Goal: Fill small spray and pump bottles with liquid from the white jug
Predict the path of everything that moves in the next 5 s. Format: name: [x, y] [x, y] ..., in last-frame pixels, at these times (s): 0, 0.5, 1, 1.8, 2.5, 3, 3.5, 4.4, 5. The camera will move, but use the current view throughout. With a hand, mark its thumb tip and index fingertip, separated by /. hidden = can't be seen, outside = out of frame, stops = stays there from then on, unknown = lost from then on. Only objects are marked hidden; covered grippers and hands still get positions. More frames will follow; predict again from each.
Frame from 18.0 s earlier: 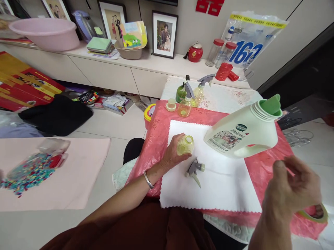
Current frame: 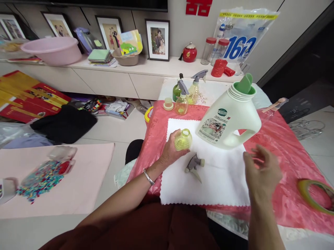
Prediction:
grey spray head with pale yellow trigger: [194, 164] [194, 164] [274, 129] [204, 130] [194, 131] [189, 131] [188, 132] [186, 132] [184, 127]
left hand: [191, 151]/[179, 131] [191, 151]/[179, 130] [191, 152]/[180, 131] [191, 153]/[180, 130] [192, 153]/[181, 130] [193, 152]/[183, 131] [193, 150]/[187, 132] [192, 149]/[185, 132] [192, 150]/[184, 134]
right hand: [246, 151]/[255, 144] [207, 165]/[199, 164] [270, 136]/[269, 117] [195, 131]/[194, 122] [185, 135]/[183, 128] [184, 134]/[184, 130] [183, 135]/[183, 127] [182, 135]/[182, 126] [179, 134]/[183, 129]

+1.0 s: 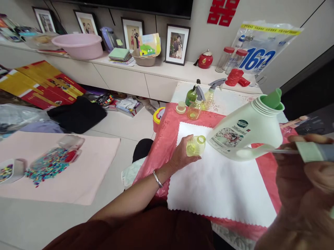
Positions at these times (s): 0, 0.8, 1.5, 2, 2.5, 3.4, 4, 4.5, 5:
grey spray head with pale yellow trigger: [318, 152] [226, 141] [212, 140] [205, 138] [203, 139] [202, 139] [200, 134] [204, 133] [205, 134]
left hand: [203, 159]/[192, 136] [203, 160]/[192, 136] [204, 160]/[193, 135] [204, 159]/[195, 137] [205, 158]/[199, 139] [204, 156]/[198, 138] stops
right hand: [311, 159]/[305, 137] [216, 139]/[213, 130] [202, 141]/[200, 135] [200, 141]/[200, 136] [198, 141]/[198, 133] [198, 142]/[198, 132] [195, 140]/[199, 135] [197, 142]/[199, 137] [201, 142]/[197, 136]

